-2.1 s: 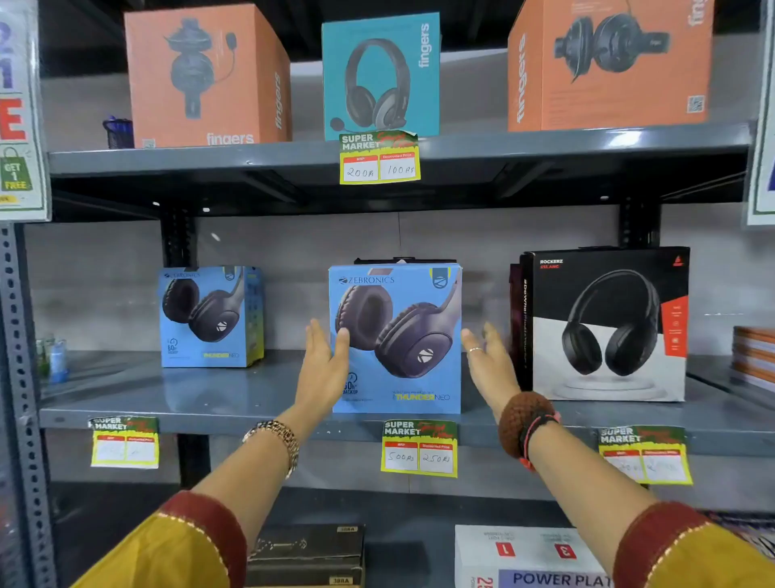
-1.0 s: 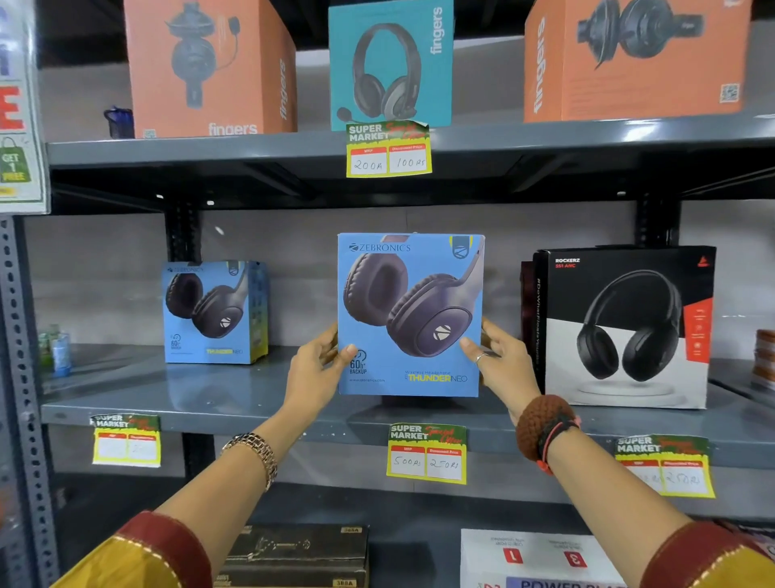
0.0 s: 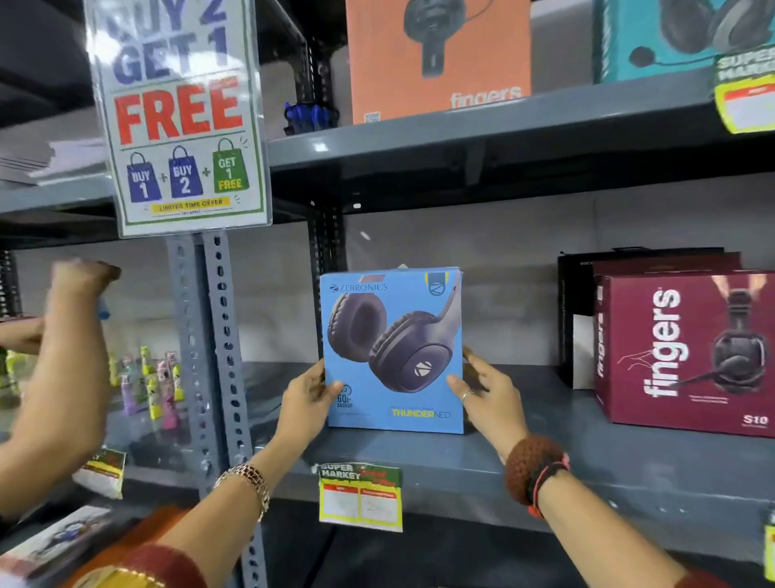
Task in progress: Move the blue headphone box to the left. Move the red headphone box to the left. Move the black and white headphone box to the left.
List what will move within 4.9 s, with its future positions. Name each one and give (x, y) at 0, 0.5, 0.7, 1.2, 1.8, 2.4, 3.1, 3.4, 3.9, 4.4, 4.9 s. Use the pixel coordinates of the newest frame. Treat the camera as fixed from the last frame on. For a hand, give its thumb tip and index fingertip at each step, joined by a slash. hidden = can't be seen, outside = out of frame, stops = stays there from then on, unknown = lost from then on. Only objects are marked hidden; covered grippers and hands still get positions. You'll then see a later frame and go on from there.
blue Zebronics headphone box: (392, 350) (377, 348) stops
dark red Fingers headphone box: (690, 352) (690, 352) (690, 352) (690, 352) (693, 347) (739, 309) (574, 352) (526, 367) (512, 363) stops
left hand: (339, 385)/(340, 365) (329, 378)/(308, 346) (366, 382)/(347, 349) (577, 383)/(552, 351) (650, 396)/(615, 354) (689, 371)/(649, 326) (518, 418)/(494, 371) (470, 427)/(449, 383) (555, 435)/(549, 396) outside outside
right hand: (448, 378)/(457, 346) (456, 381)/(466, 357) (540, 382)/(544, 358) outside outside outside (659, 407)/(667, 382) (598, 419)/(602, 393) outside outside outside

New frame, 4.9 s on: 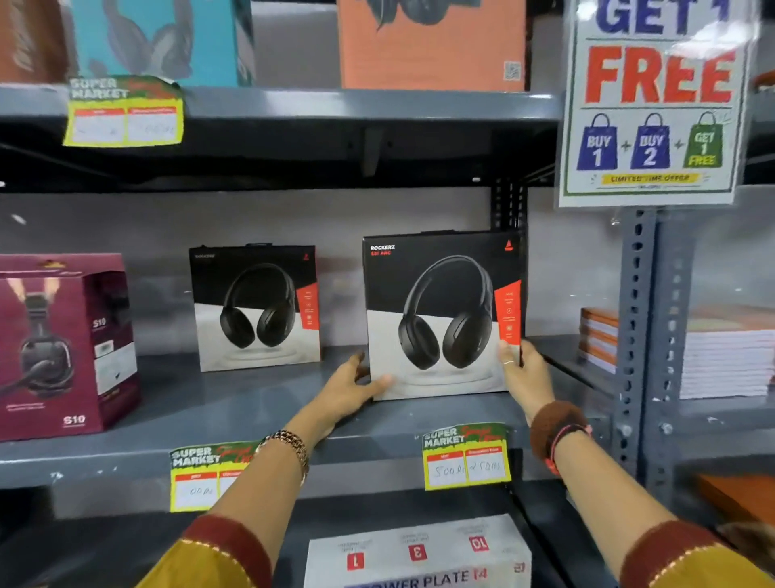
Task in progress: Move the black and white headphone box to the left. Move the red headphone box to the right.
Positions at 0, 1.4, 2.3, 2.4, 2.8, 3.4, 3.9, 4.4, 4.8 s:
dark red Fingers headphone box: (51, 349) (51, 349) (51, 349) (51, 349) (51, 349) (18, 353) (259, 324) (439, 333) (448, 326)
black and white Rockerz headphone box: (443, 315) (279, 303) (127, 328) (50, 338) stops
left hand: (392, 379)/(369, 355) (237, 359)/(219, 322) (129, 397)/(141, 358) (71, 409)/(84, 372) outside outside (169, 399)/(144, 353) (381, 372)/(366, 343) (379, 339)/(394, 342)
right hand: (500, 343)/(502, 339) (374, 359)/(375, 342) (295, 367)/(307, 343) (263, 367)/(268, 341) (76, 387)/(96, 353) (56, 389)/(98, 358) (315, 366)/(350, 333) (492, 361)/(504, 339) (506, 335)/(509, 331)

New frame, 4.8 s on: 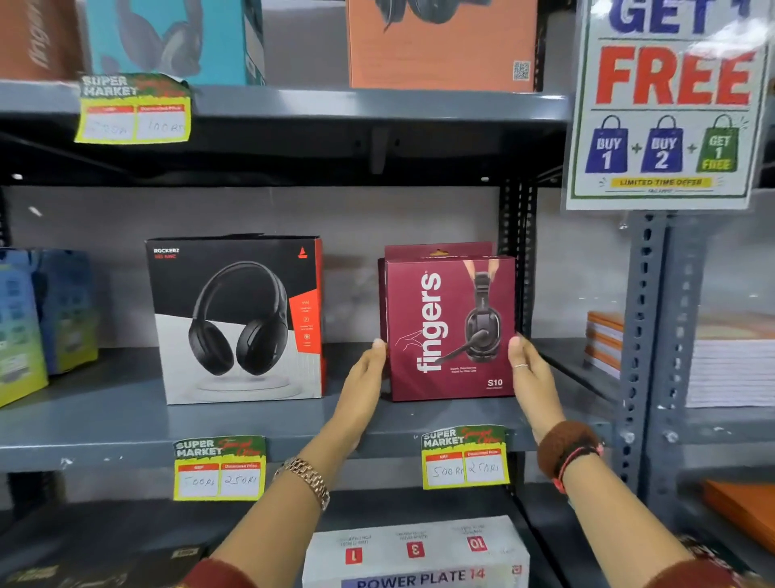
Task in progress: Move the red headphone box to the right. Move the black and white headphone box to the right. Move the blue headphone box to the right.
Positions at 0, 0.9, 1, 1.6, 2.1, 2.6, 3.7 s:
blue Zebronics headphone box: (18, 327) (18, 327) (18, 327) (18, 327) (18, 327) (18, 327) outside
left hand: (380, 339)/(396, 341) (329, 349)/(334, 332) (273, 348)/(278, 325) (140, 338)/(181, 338) (124, 341)/(173, 332) (56, 371)/(78, 346) outside
right hand: (509, 338)/(512, 334) (531, 343)/(525, 333) (537, 344)/(534, 327) (320, 333)/(318, 339) (315, 330)/(318, 348) (323, 342)/(335, 332) outside

